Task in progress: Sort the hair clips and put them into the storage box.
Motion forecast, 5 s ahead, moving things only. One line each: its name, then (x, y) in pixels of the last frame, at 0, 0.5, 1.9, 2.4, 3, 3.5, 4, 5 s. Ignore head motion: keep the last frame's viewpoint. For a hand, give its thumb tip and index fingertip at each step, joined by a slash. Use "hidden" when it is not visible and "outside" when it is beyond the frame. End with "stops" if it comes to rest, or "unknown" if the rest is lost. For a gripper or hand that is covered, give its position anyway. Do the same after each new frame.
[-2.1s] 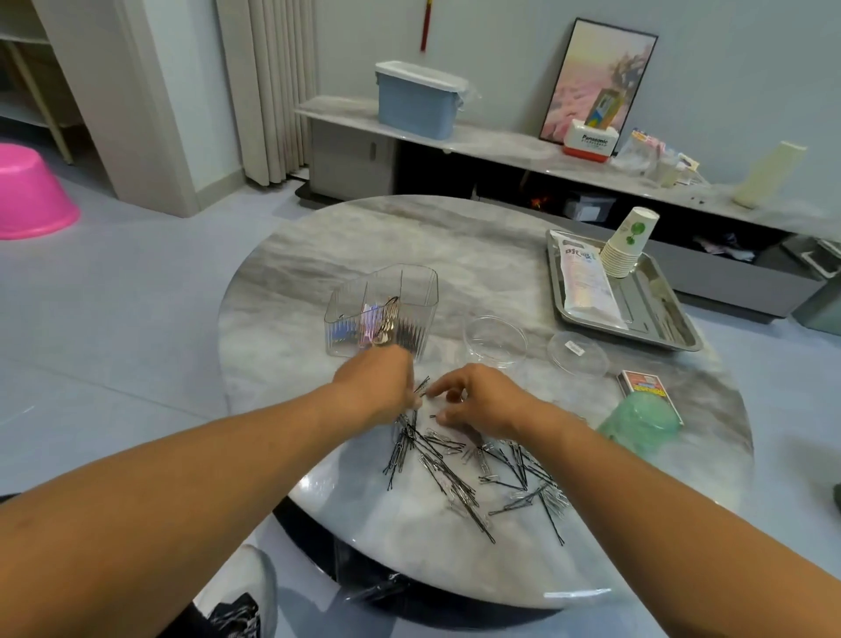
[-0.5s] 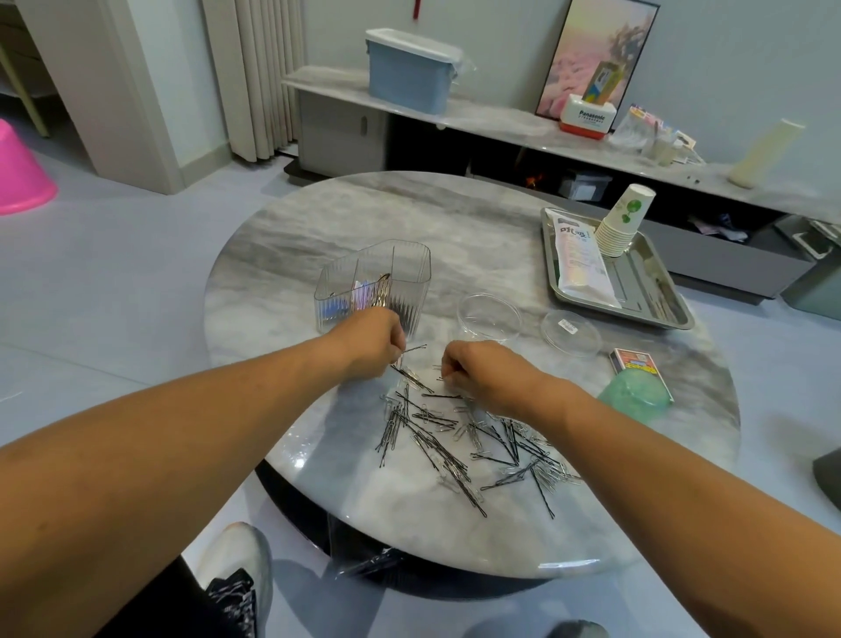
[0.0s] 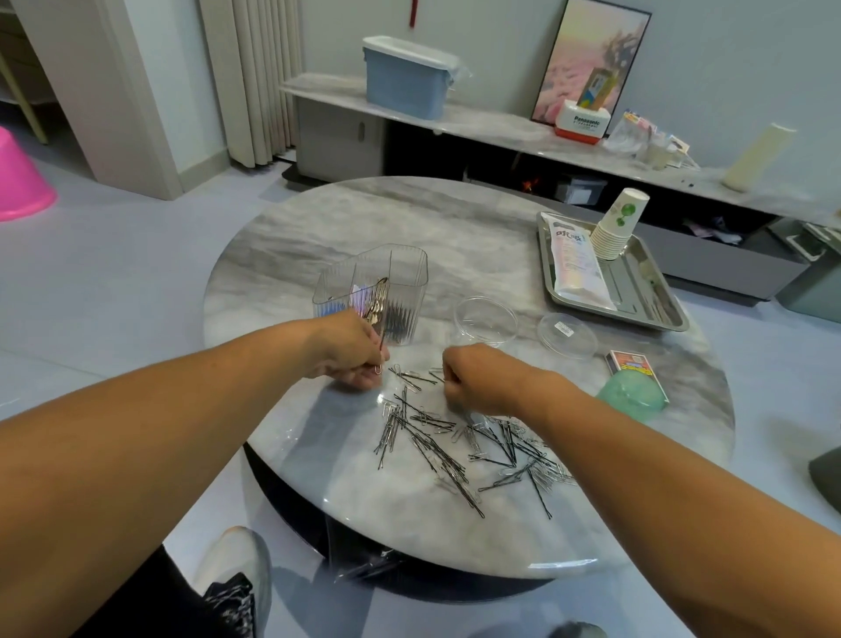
small bunch of black bobby pins: (381, 341) (386, 338) (389, 255) hidden hidden hidden hidden hidden
left hand: (380, 361)/(381, 363) (389, 353)/(378, 358) (383, 210)/(409, 257) (406, 190)/(400, 247) (391, 345)/(391, 343) (411, 382)/(415, 380) (406, 376)/(410, 375) (405, 375)/(407, 374)
right hand: (452, 382)/(458, 385) (429, 384)/(438, 390) (440, 256)/(433, 265) (419, 390)/(416, 382) (447, 378)/(447, 387) (427, 418)/(435, 406) (456, 404)/(459, 404) (463, 378)/(463, 384)

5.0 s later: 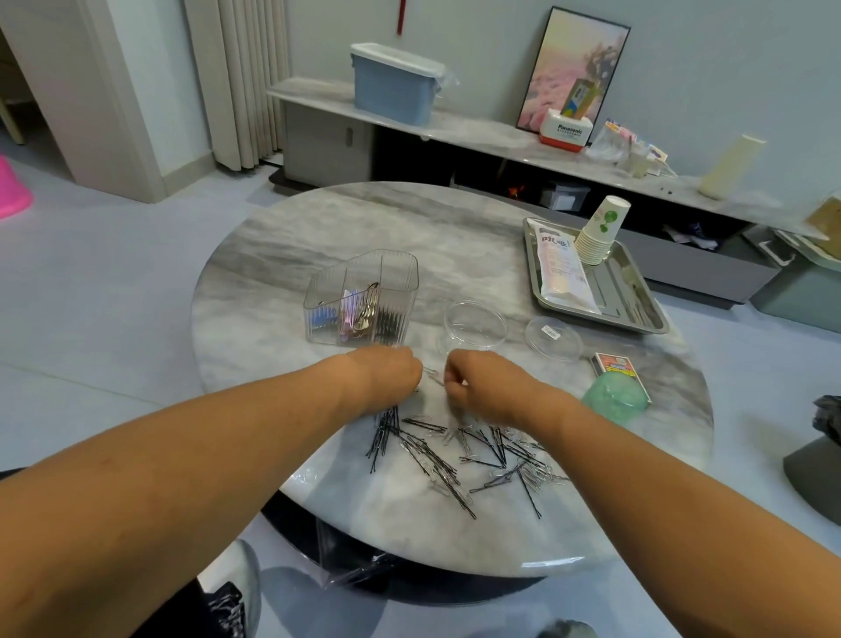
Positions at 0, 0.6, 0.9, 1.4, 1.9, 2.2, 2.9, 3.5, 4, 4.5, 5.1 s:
bunch of black bobby pins: hidden (433, 346) (415, 353) (385, 364) (393, 367) (410, 364) (403, 386) (397, 407) (362, 390) (333, 399) (329, 400)
loose pile of black bobby pins: (444, 451) (444, 451) (444, 451) (444, 451) (444, 451) (444, 451) (449, 454) (481, 449) stops
left hand: (396, 378)/(398, 377) (434, 358)/(440, 354) (430, 338)/(443, 350) (392, 340)/(402, 355) (396, 321)/(412, 362) (418, 319)/(433, 361) (380, 418)/(360, 413) (394, 361)/(427, 399) (350, 345)/(389, 377) (324, 356)/(363, 386) (309, 360)/(351, 382)
right hand: (454, 381)/(454, 387) (437, 364)/(444, 361) (427, 350)/(426, 354) (445, 417)/(441, 415) (446, 381)/(450, 381) (427, 369)/(435, 368) (433, 447)/(448, 439) (466, 384)/(470, 384) (442, 416)/(454, 411) (401, 427)/(412, 407) (380, 438)/(410, 414)

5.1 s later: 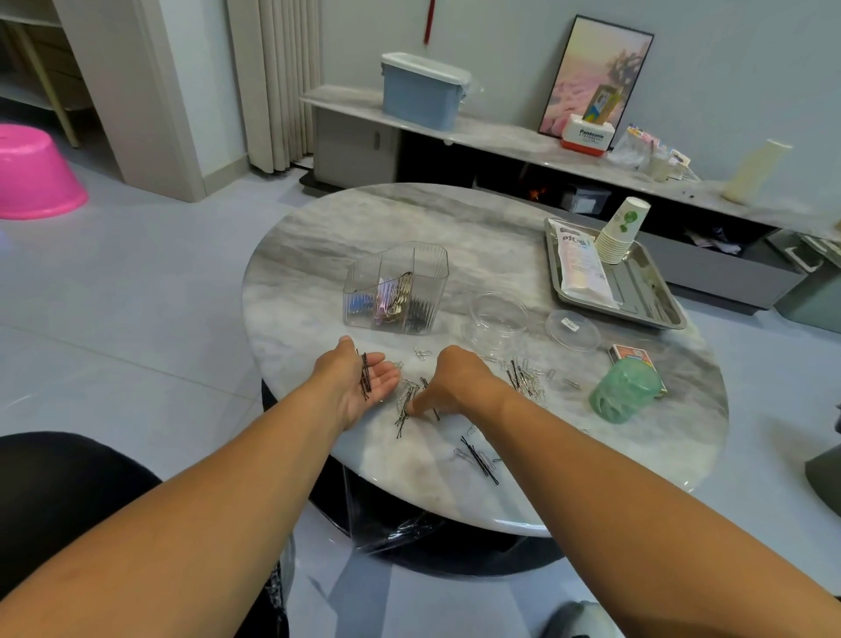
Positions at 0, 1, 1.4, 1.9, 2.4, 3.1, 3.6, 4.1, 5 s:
bunch of black bobby pins: (365, 375) (363, 374) (366, 372) (369, 373) (402, 373) (393, 359) (389, 360) (413, 361) (414, 240)
left hand: (348, 339)/(385, 359) (342, 340)/(385, 359) (344, 338)/(387, 360) (348, 338)/(390, 362) (374, 334)/(423, 360) (358, 328)/(413, 343) (351, 329)/(407, 342) (374, 331)/(430, 344) (407, 186)/(427, 238)
right hand: (411, 410)/(439, 389) (399, 398)/(430, 388) (457, 386)/(454, 384) (455, 402)/(454, 396) (454, 369)/(459, 370) (448, 400)/(467, 396) (453, 391)/(463, 398) (438, 367)/(444, 359) (484, 329)/(477, 331)

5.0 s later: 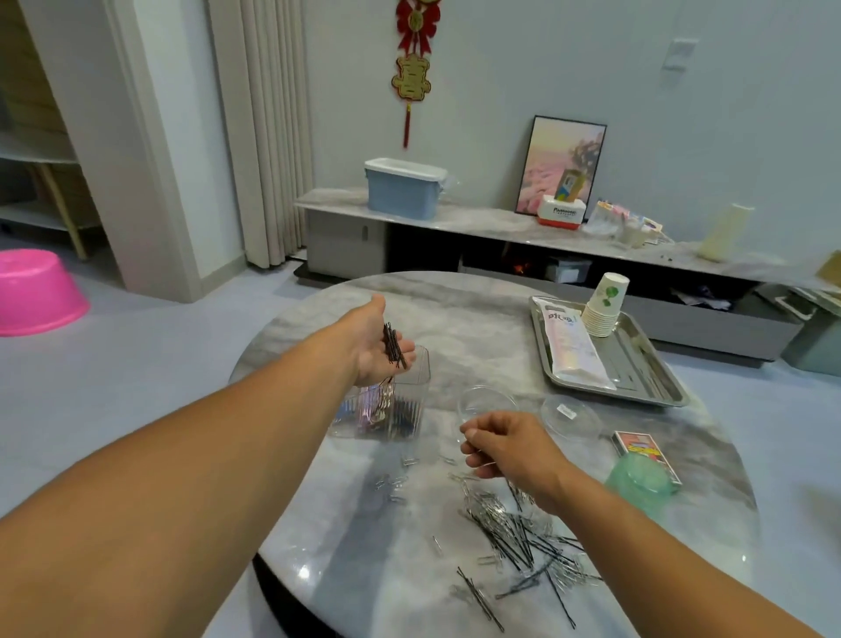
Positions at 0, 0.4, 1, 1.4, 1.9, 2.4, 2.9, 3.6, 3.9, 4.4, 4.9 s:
bunch of black bobby pins: hidden hidden hidden hidden hidden hidden (506, 487) (493, 479) (475, 466) (454, 482) (452, 491)
loose pile of black bobby pins: (510, 539) (510, 539) (532, 551) (532, 558) (555, 590) stops
left hand: (382, 296)/(407, 342) (403, 291)/(405, 344) (499, 591)/(506, 537) (463, 553)/(464, 493) (452, 506)/(455, 510) (450, 476)/(463, 476) (503, 512)/(507, 496) (494, 490)/(494, 489) (481, 477)/(483, 476) (454, 453)/(475, 472) (447, 448)/(479, 479)
right hand: (472, 435)/(464, 438) (490, 437)/(485, 439) (534, 530)/(525, 520) (552, 528)/(550, 525) (549, 536)/(553, 541) (543, 513)/(538, 493) (511, 507)/(507, 484) (498, 504)/(500, 465) (516, 535)/(514, 517) (540, 573)/(532, 555) (521, 500)/(525, 508)

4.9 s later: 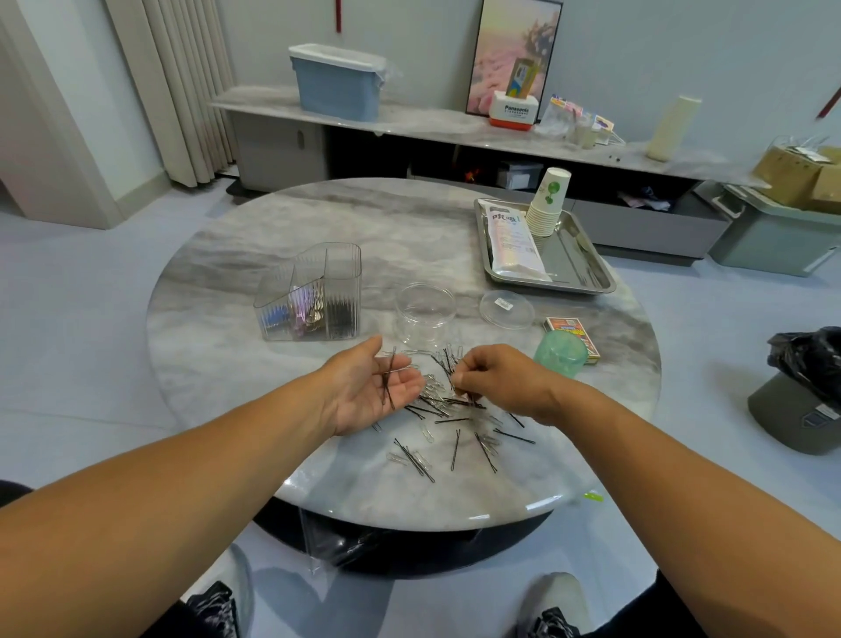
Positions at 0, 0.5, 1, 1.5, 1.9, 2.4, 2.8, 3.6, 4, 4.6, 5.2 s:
bunch of black bobby pins: (388, 376) (402, 374) (403, 392) (397, 380) (393, 372) (390, 354) (388, 340) (397, 370) (370, 335) (338, 249) hidden
left hand: (381, 338)/(413, 364) (423, 365)/(427, 358) (410, 351)/(432, 361) (392, 342)/(390, 364) (400, 411)/(395, 393) (372, 386)/(372, 393) (417, 359)/(423, 352) (403, 348)/(430, 350) (364, 297)/(405, 314) (310, 163)/(338, 197) (392, 262)/(391, 258)
right hand: (452, 377)/(456, 384) (432, 384)/(438, 373) (433, 354)/(436, 336) (462, 430)/(458, 402) (466, 408)/(471, 413) (462, 378)/(459, 368) (439, 372)/(436, 363) (421, 333)/(416, 337) (456, 328)/(449, 334) (446, 345)/(437, 348) (483, 370)/(467, 364)

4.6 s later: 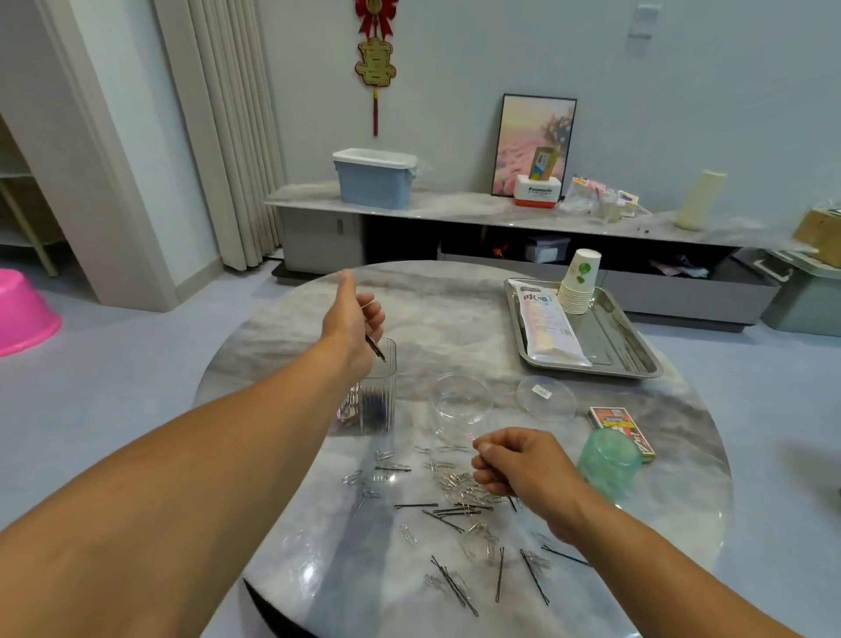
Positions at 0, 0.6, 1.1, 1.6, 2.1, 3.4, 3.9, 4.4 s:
few black bobby pins: hidden hidden hidden hidden hidden (468, 466) (442, 481) (416, 456)
left hand: (350, 270)/(375, 299) (427, 366)/(427, 361) (413, 510)/(410, 505) (436, 469)/(446, 467) (449, 487)/(460, 481) (479, 472)/(487, 497) (440, 483)/(454, 473) (413, 473)/(433, 463)
right hand: (484, 448)/(475, 451) (525, 473)/(508, 464) (517, 513)/(516, 505) (534, 495)/(531, 476) (568, 525)/(577, 520) (475, 456)/(475, 471) (502, 456)/(484, 444) (508, 477)/(512, 484)

